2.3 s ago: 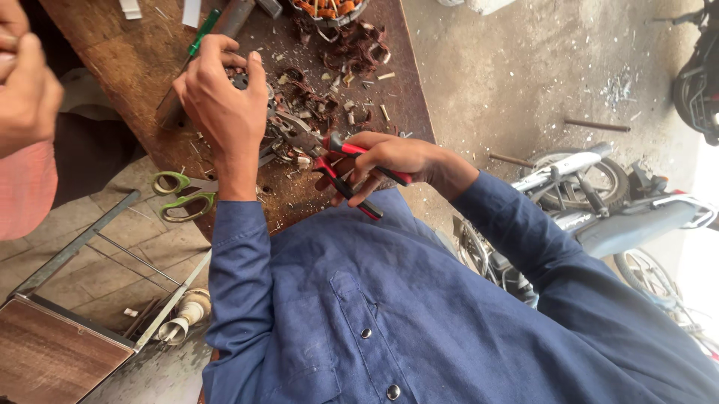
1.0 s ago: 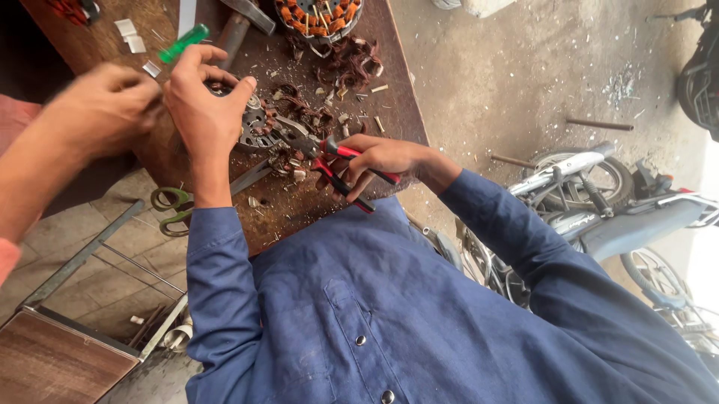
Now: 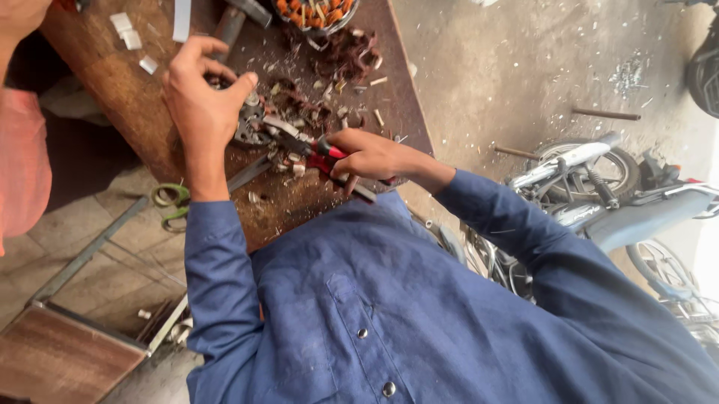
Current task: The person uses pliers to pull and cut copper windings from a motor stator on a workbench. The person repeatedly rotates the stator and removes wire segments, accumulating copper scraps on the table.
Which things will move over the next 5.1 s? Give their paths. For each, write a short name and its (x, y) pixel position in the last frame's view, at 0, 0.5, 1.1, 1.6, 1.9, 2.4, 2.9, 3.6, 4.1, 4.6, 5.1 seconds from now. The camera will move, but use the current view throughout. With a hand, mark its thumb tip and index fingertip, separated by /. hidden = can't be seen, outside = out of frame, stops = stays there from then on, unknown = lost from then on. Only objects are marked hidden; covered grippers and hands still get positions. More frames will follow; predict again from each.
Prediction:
red and black pliers: (320, 155) (319, 159) (321, 155) (321, 167) (319, 161) (313, 166) (310, 169) (304, 175) (311, 169) (306, 175) (307, 173)
left hand: (253, 77)/(226, 51) (257, 87)/(225, 56) (254, 87)/(227, 61) (261, 87)/(231, 66) (257, 88)/(228, 71) (257, 93)/(228, 74) (254, 93)/(225, 73) (218, 79)/(212, 64) (223, 75)/(220, 65) (226, 77)/(224, 69) (223, 72)/(221, 67)
right hand: (336, 174)/(317, 166) (322, 169)/(312, 172) (334, 174)/(323, 164) (340, 188)/(315, 180) (335, 170)/(317, 174) (323, 177)/(308, 181) (320, 181)/(304, 176) (318, 192)/(297, 201) (326, 183)/(303, 181) (321, 182)/(288, 191) (332, 182)/(294, 188)

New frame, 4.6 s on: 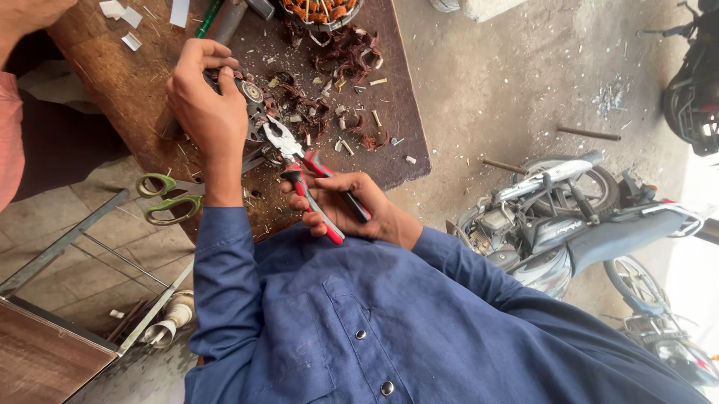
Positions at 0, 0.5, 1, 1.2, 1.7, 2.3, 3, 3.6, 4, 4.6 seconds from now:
dark slotted motor stator with old copper windings: (237, 104) (240, 99) (235, 100) (235, 102) (240, 92) (240, 91) (231, 87) (234, 88) (234, 93) (231, 95)
left hand: (225, 66)/(223, 57) (222, 60)/(221, 56) (218, 61)/(217, 57) (220, 63)/(219, 60) (212, 53)/(218, 46) (212, 50)/(216, 45) (248, 122)/(202, 62) (252, 126)/(198, 56) (267, 134)/(203, 72) (264, 133)/(211, 82)
right hand: (320, 180)/(284, 187) (329, 181)/(289, 186) (318, 197)/(296, 175) (315, 170)/(288, 172) (319, 172)/(293, 181) (326, 165)/(302, 178) (322, 155)/(296, 174) (317, 157)/(295, 177) (307, 164)/(282, 172) (300, 191)/(289, 196)

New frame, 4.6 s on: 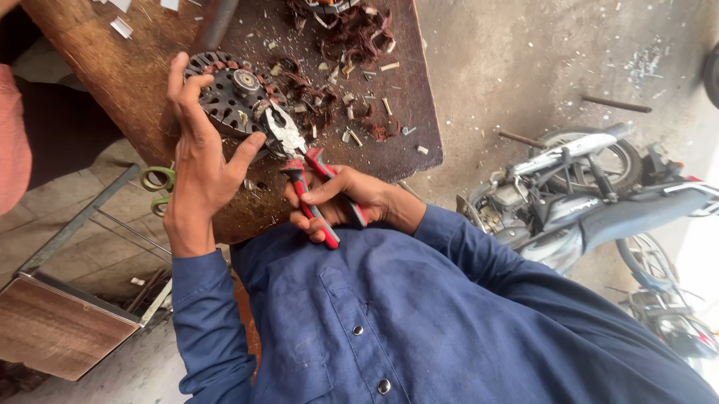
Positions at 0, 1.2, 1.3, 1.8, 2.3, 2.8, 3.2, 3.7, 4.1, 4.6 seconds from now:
red and black pliers: (303, 164) (339, 152) (330, 161) (320, 148) (317, 157) (304, 169) (312, 160) (312, 164) (315, 164) (313, 170)
dark slotted motor stator with old copper windings: (229, 94) (237, 106) (238, 106) (232, 100) (240, 109) (235, 102) (236, 93) (243, 103) (249, 92) (245, 107)
left hand: (266, 133)/(206, 81) (268, 142)/(204, 87) (269, 143)/(206, 87) (241, 102)/(204, 71) (243, 118)/(219, 83) (212, 91)/(207, 69) (208, 81)/(205, 60) (216, 95)/(212, 73) (217, 83)/(216, 60) (213, 99)/(214, 75)
right hand: (305, 197)/(294, 202) (350, 184)/(325, 161) (345, 188)/(321, 170) (329, 163)/(312, 163) (311, 173)/(315, 174) (310, 166)/(285, 176) (324, 146)/(299, 171) (326, 146)/(298, 169) (328, 145)/(303, 168) (314, 189)/(292, 179)

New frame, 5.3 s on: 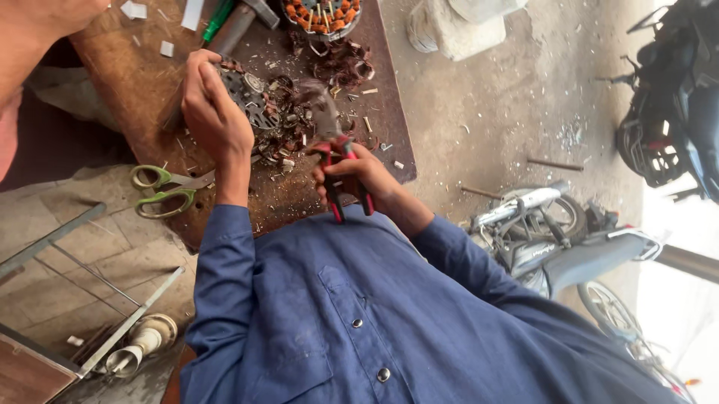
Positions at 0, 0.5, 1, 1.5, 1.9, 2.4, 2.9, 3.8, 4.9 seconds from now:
red and black pliers: (334, 148) (311, 156) (309, 157) (309, 158) (317, 154) (307, 157) (295, 151) (309, 141) (288, 143)
dark slotted motor stator with old copper windings: (244, 100) (245, 98) (240, 91) stops
left hand: (201, 68)/(216, 62) (212, 58)/(209, 40) (207, 48)/(219, 47) (204, 63)/(206, 40) (199, 64)/(207, 44) (204, 68)/(209, 45) (198, 67)/(204, 53) (131, 78)/(200, 52) (137, 86)/(201, 52)
right hand: (328, 171)/(309, 152) (316, 179)/(303, 158) (316, 174)/(299, 162) (297, 166)/(293, 157) (296, 162)/(297, 152) (294, 165)/(301, 153) (285, 159)/(294, 150) (293, 154)/(301, 153) (282, 156)/(293, 144)

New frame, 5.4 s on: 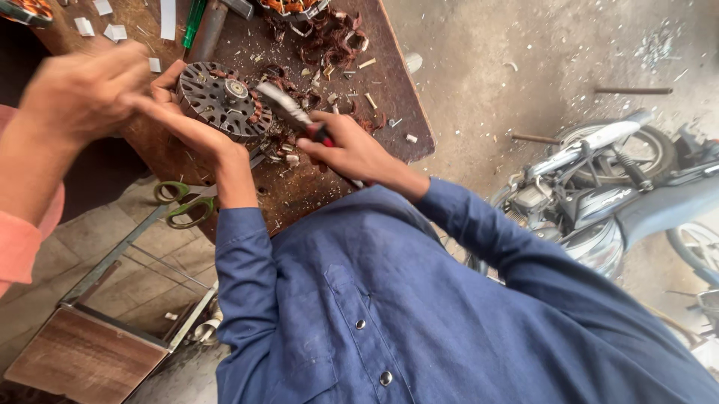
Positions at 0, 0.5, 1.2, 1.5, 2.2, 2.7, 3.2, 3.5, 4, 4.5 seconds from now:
red and black pliers: (316, 131) (304, 154) (303, 156) (306, 153) (304, 154) (293, 151) (296, 150) (295, 150) (304, 137) (317, 135)
left hand: (128, 105)/(182, 71) (184, 80)/(178, 67) (183, 87)/(174, 69) (185, 88)/(174, 66) (186, 76)/(188, 57) (186, 72)/(188, 53) (188, 70)/(189, 53) (190, 74)/(191, 56) (184, 69)/(189, 55) (196, 65)/(207, 57)
right hand: (300, 142)/(305, 136) (294, 169)/(306, 161) (295, 172)/(305, 160) (296, 170)/(300, 166) (301, 159)/(297, 168) (284, 154)/(288, 169) (299, 160)/(293, 172) (299, 156)/(287, 166) (314, 155)/(313, 138) (330, 167)/(313, 141)

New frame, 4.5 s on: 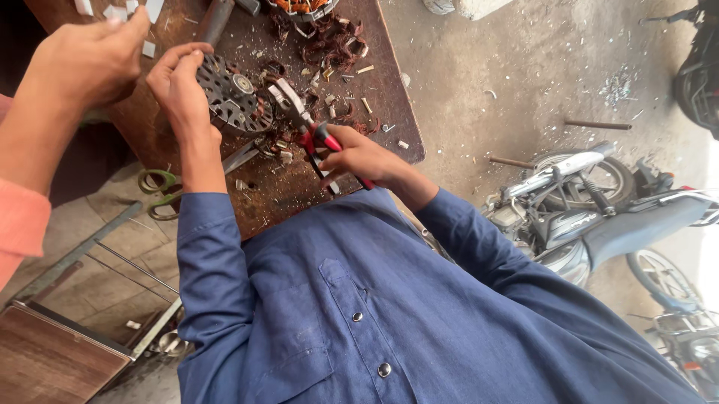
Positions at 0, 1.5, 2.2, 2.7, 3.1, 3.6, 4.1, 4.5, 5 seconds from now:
red and black pliers: (312, 135) (291, 143) (293, 147) (299, 140) (299, 149) (293, 149) (297, 130) (300, 120) (298, 98)
dark slotted motor stator with old copper windings: (230, 95) (220, 89) (221, 84) (224, 80) (227, 89) (224, 91) (224, 92) (226, 99) (225, 99)
left hand: (197, 55)/(209, 50) (198, 62)/(199, 45) (198, 62)/(198, 41) (201, 55)/(201, 35) (199, 67)/(202, 46) (198, 66)/(200, 48) (200, 74)/(202, 53) (198, 78)/(205, 63) (196, 76)/(200, 53)
right hand: (323, 166)/(307, 141) (302, 135)/(284, 151) (307, 139)/(268, 154) (313, 129)/(283, 144) (291, 153)/(288, 156) (298, 149)/(277, 156) (294, 148)/(297, 131) (316, 131)/(322, 123) (314, 91)/(315, 81)

